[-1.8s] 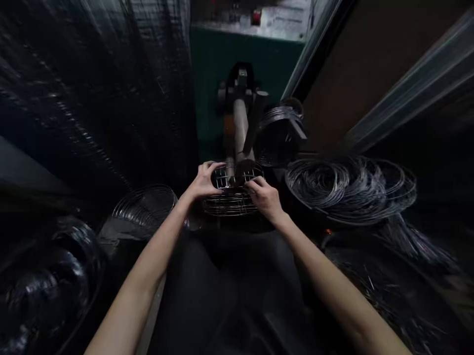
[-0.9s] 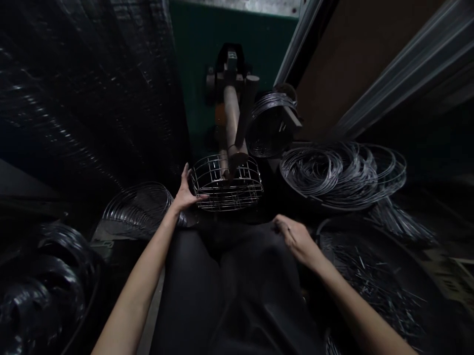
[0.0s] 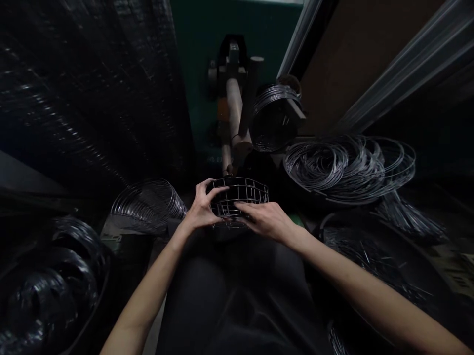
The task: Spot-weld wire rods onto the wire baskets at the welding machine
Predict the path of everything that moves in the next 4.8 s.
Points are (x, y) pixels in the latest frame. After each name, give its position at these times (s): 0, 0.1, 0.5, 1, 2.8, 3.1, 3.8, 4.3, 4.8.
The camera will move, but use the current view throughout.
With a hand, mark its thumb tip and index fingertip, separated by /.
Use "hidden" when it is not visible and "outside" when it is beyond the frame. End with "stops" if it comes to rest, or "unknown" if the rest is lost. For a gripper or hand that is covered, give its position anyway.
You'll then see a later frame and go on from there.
oval wire basket: (238, 202) (237, 200) (239, 195) (236, 197) hidden hidden (240, 211) (232, 199) (230, 195)
left hand: (230, 220)/(227, 189) (230, 219)/(226, 187) (231, 213)/(227, 182) (230, 209)/(224, 177) unknown
right hand: (239, 216)/(233, 204) (242, 214)/(233, 204) (244, 207)/(232, 198) (242, 200)/(231, 193) (328, 257)/(330, 252) (338, 247)/(338, 244) (250, 218)/(246, 212) (241, 210)/(232, 204) (238, 203)/(230, 198)

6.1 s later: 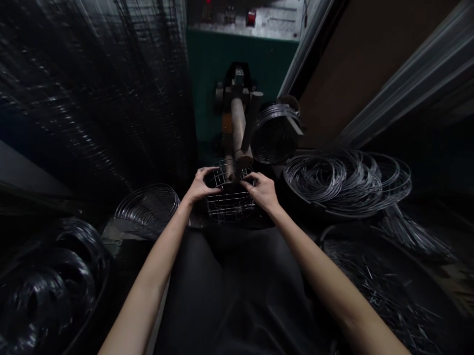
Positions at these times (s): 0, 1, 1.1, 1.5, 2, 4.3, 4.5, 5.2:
oval wire basket: (230, 192) (235, 212) (232, 211) (230, 206) (228, 205) hidden (237, 217) (241, 217)
left hand: (221, 189)/(217, 168) (226, 230)/(227, 199) (229, 227)/(232, 199) (226, 221)/(228, 191) (227, 216)/(228, 185) unknown
right hand: (240, 180)/(241, 180) (245, 226)/(241, 224) (239, 220)/(237, 219) (242, 217)/(234, 210) (240, 209)/(232, 202) (341, 281)/(344, 280) unknown

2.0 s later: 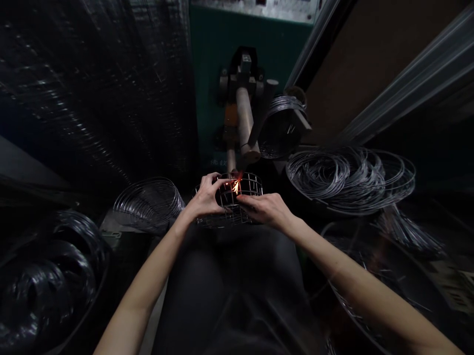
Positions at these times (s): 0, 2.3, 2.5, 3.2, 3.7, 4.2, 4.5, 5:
oval wire basket: (231, 200) hidden (240, 213) (244, 213) (243, 203) stops
right hand: (243, 205)/(235, 197) (339, 276)/(341, 276) unknown

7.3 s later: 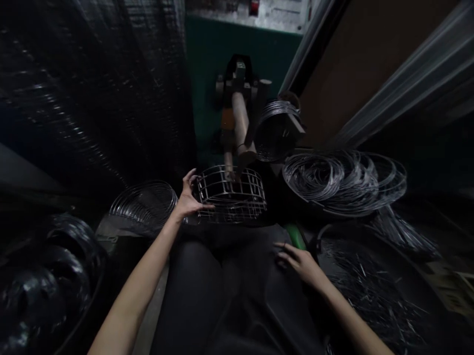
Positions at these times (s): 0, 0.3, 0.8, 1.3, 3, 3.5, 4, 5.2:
oval wire basket: (230, 194) (229, 205) (238, 204) (237, 200) hidden hidden hidden (238, 201)
left hand: (214, 207)/(195, 169) (221, 222)/(215, 186) (230, 221)/(228, 190) (230, 214)/(227, 183) unknown
right hand: (277, 250)/(272, 245) (244, 221)/(242, 221) (243, 216)/(233, 207) (242, 207)/(232, 200) (360, 292)/(358, 285) (360, 278)/(357, 274) (333, 258)/(328, 255) (241, 212)/(235, 205)

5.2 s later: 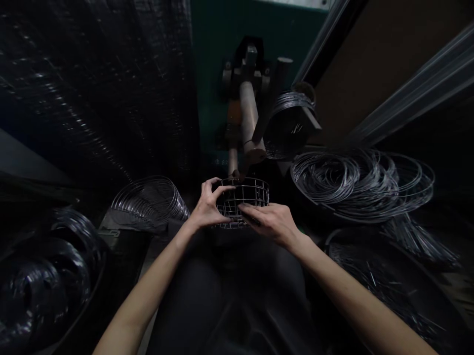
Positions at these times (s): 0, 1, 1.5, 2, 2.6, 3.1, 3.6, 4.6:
oval wire basket: (241, 203) (234, 198) (231, 192) (230, 186) (231, 214) (237, 217) (233, 205) (234, 203)
left hand: (232, 218)/(233, 188) (232, 202)/(230, 172) (233, 188)/(228, 161) (219, 204)/(201, 165) (226, 233)/(234, 201) (239, 235)/(244, 208) (235, 226)/(235, 195) (233, 213)/(232, 184)
right hand: (244, 215)/(237, 207) (242, 195)/(238, 188) (250, 177)/(251, 180) (286, 257)/(284, 264) (240, 228)/(240, 228) (251, 237)/(245, 221) (247, 223)/(239, 213) (244, 209)/(237, 199)

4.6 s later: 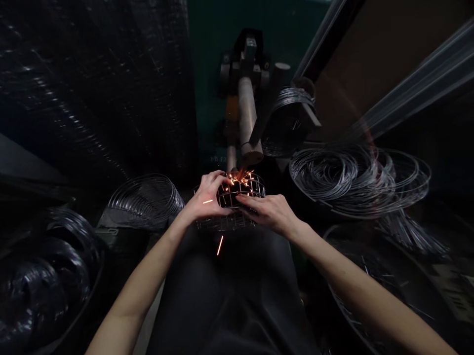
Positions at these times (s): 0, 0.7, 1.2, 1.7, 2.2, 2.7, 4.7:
oval wire basket: (232, 201) (227, 192) (223, 183) (226, 181) (221, 232) (104, 197) (138, 205)
wire basket welding jig: hidden hidden hidden hidden (224, 184) (225, 209) (233, 270)
left hand: (231, 211)/(231, 182) (230, 190)/(228, 157) (216, 163)/(212, 141) (220, 159)/(220, 157) (203, 212)/(206, 213) (89, 199)/(89, 197) (188, 245)/(209, 220)
right hand: (242, 207)/(235, 196) (246, 186)/(244, 185) (254, 154)/(248, 155) (248, 149)/(244, 151) (247, 162)/(245, 163) (242, 207)/(239, 208) (335, 248)/(339, 224)

